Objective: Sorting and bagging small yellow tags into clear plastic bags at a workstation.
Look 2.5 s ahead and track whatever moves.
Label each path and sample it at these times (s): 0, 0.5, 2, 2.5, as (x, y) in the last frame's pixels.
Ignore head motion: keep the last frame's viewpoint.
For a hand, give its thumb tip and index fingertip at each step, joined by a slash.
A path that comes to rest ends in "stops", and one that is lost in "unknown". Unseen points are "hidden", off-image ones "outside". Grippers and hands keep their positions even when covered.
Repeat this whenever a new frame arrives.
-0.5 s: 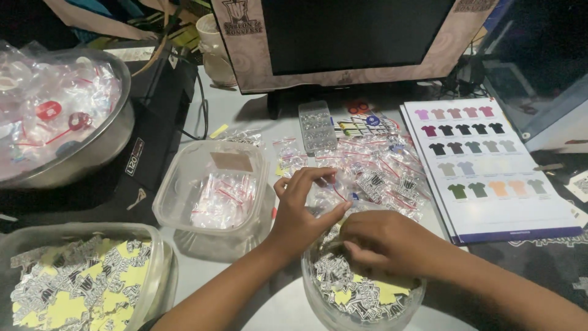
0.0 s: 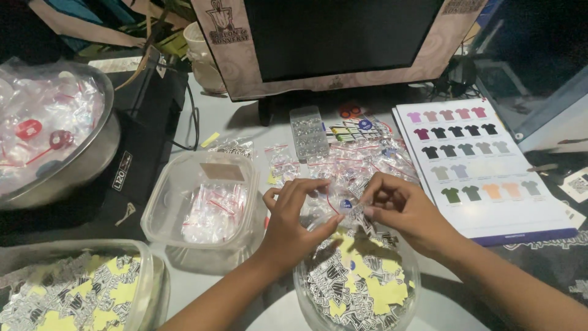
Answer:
small clear zip bag with red seal: (324, 204) (333, 209) (349, 223) (350, 229)
black-and-white printed tag: (362, 216) (362, 195) hidden hidden
left hand: (341, 218)/(326, 183) (343, 224)/(337, 195) (353, 227)/(356, 206) (357, 231)/(360, 207)
right hand: (363, 215)/(368, 206) (371, 199)/(374, 189) (357, 214)/(352, 214) (357, 222)/(362, 218)

